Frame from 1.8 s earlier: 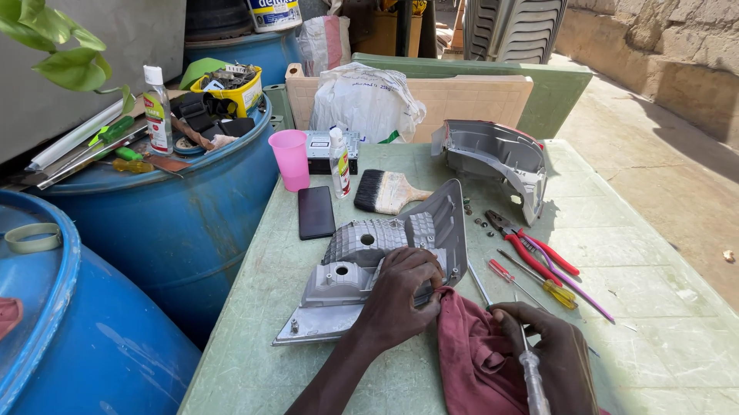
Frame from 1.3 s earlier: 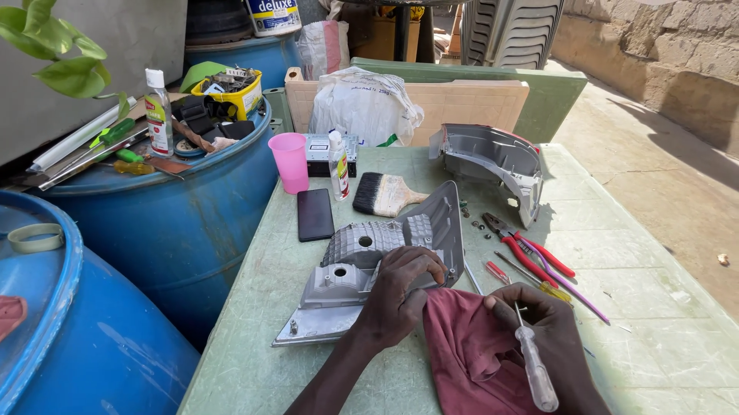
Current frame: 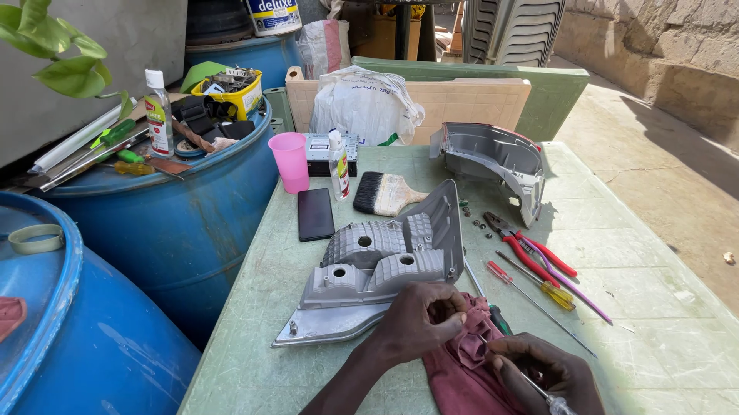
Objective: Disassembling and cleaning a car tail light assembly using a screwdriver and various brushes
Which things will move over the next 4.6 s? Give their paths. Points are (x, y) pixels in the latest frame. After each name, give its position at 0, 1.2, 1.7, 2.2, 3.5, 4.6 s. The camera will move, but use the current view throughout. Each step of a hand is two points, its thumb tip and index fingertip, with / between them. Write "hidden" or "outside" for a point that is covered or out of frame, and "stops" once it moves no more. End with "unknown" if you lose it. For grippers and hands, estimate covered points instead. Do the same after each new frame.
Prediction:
clear-handled screwdriver: (554, 402) (507, 346) (495, 340) (495, 342) hidden hidden
maroon cleaning cloth: (468, 367) (456, 356) (455, 348) (455, 370) (481, 383) (446, 378)
left hand: (461, 317)/(465, 319) (439, 277)/(440, 271) (454, 284)/(456, 289) (478, 321)/(485, 327) (449, 282)/(426, 228) (446, 280)/(419, 228)
right hand: (495, 361)/(484, 350) (523, 375)/(505, 334) (479, 364)/(498, 304) (474, 346)/(474, 300) (491, 337)/(474, 320) (455, 330)/(444, 338)

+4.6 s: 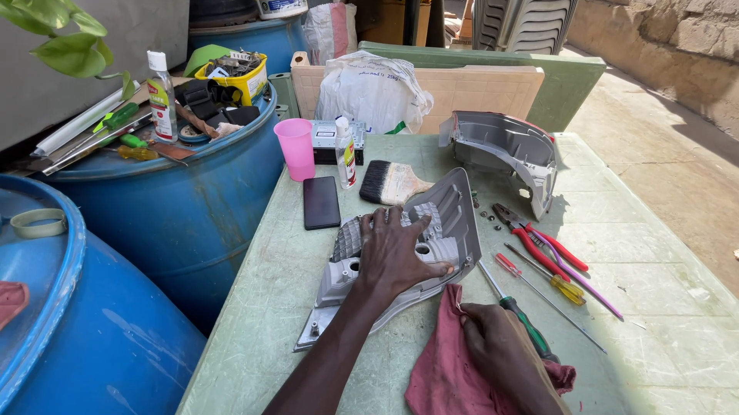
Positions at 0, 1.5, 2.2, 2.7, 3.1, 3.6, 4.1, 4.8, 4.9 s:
maroon cleaning cloth: (456, 369) (461, 354) (455, 346) (459, 349) (474, 359) (466, 356) (517, 330) (512, 282) (517, 270)
left hand: (458, 271)/(430, 218) (457, 269)/(434, 218) (456, 266)/(433, 219) (459, 270)/(433, 222) (459, 277)/(440, 221) (461, 277)/(444, 218) (460, 280)/(449, 219) (452, 280)/(443, 228) (453, 279)/(444, 228)
right hand: (466, 321)/(454, 329) (480, 303)/(476, 321) (480, 298)/(480, 317) (484, 299)/(485, 317) (485, 303)/(482, 303) (480, 326)/(480, 340) (533, 297)/(504, 275) (471, 226)/(476, 227) (479, 218)/(482, 219)

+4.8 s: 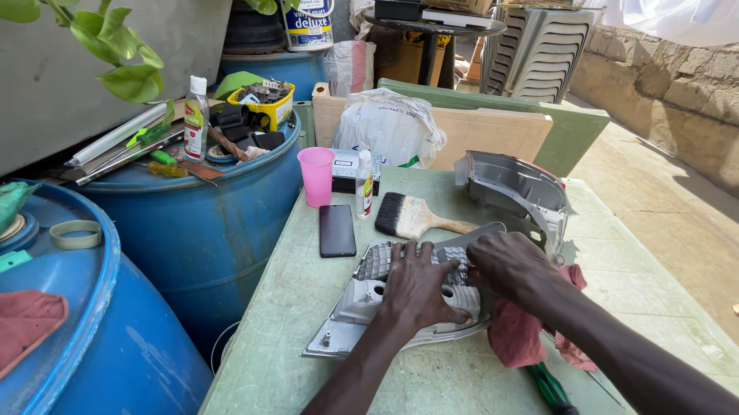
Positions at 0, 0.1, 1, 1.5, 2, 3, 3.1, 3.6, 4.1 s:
maroon cleaning cloth: (525, 325) (531, 313) (524, 318) (525, 326) (534, 329) (511, 392) (508, 390) (508, 400) (519, 413)
right hand: (485, 266)/(490, 268) (494, 259)/(497, 260) (488, 263)/(488, 263) (492, 271)/(492, 273) (495, 275)/(496, 275) (506, 353)/(514, 368) (493, 359)/(504, 370) (491, 368)/(493, 381) (532, 390)/(516, 380)

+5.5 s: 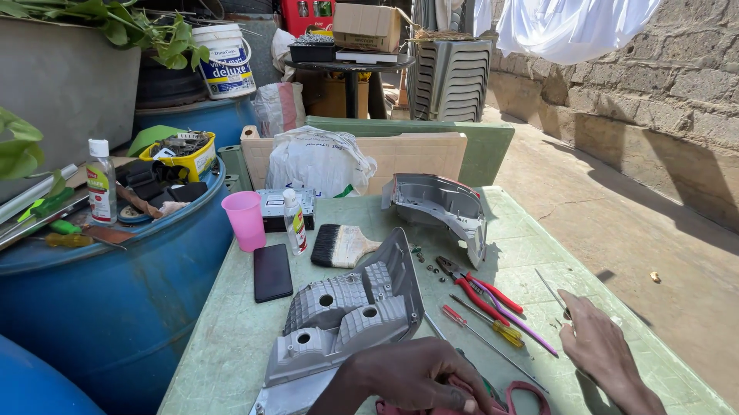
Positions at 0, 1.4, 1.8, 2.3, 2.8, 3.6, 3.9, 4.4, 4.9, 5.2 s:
clear-handled screwdriver: (570, 316) (553, 321) stops
maroon cleaning cloth: (468, 401) (515, 359) (429, 317) (434, 305) (635, 294) (596, 320) stops
grey and chrome tail light reflector: (344, 317) (350, 322) (334, 331) (336, 328) (346, 333) (364, 305) (360, 306) outside stops
grey tail light housing with red rim: (439, 210) (439, 210) (439, 210) (439, 210) (439, 210) (430, 204) (459, 166) (489, 375) outside outside
left hand: (470, 402)/(489, 411) (375, 296)/(344, 256) (382, 305)/(359, 282) (384, 307)/(362, 284) (383, 306)/(361, 277) (365, 313)/(355, 275) (362, 312)/(353, 276) (353, 384)/(377, 349) outside outside
right hand: (572, 327)/(560, 292) (561, 343)/(524, 334) (411, 314)/(400, 280) (406, 271)/(395, 273) (616, 255)/(608, 243) (437, 231)/(438, 232) (466, 210)/(469, 208) unknown

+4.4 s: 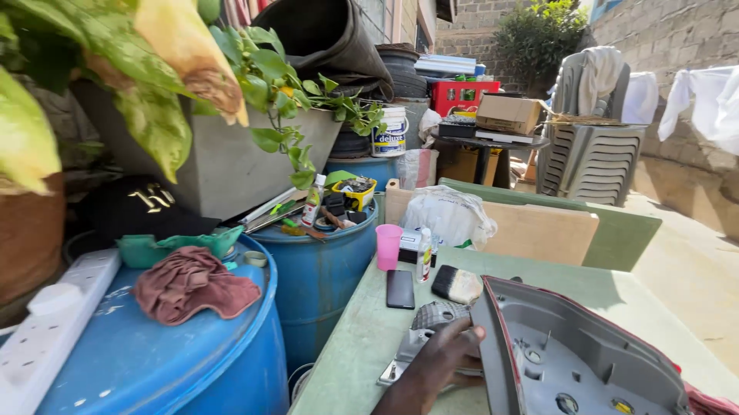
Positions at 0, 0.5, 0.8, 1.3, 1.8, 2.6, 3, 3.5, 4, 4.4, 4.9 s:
grey and chrome tail light reflector: (436, 332) (436, 332) (436, 332) (436, 332) (487, 334) (494, 347) (499, 359) (536, 364) (598, 377) (669, 387) (697, 413)
grey tail light housing with red rim: (577, 357) outside outside (392, 413) outside outside outside outside outside outside outside
left hand: (478, 328)/(490, 324) outside outside outside/(288, 413) outside outside outside outside outside outside outside

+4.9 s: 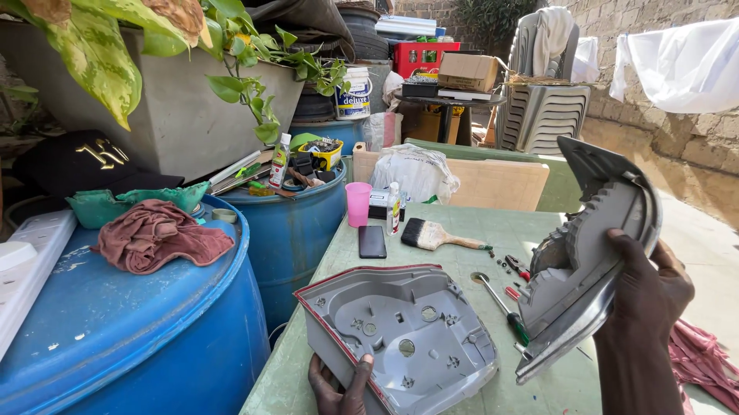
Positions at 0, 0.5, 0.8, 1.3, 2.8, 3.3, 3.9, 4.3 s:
grey and chrome tail light reflector: (589, 259) (540, 276) (545, 285) (502, 280) (413, 339) (419, 338) (411, 338) (417, 333)
grey tail light housing with red rim: (400, 340) (393, 340) (377, 335) stops
left hand: (367, 355)/(313, 354) (365, 343)/(343, 316) (493, 341)/(495, 326) (453, 321)/(454, 298) (335, 332)/(308, 302) (317, 320)/(320, 301) (321, 304)/(310, 296) (317, 300)/(317, 295)
right hand: (608, 233)/(622, 228) (571, 256)/(560, 250) (572, 266)/(572, 268) (569, 264)/(576, 233) unknown

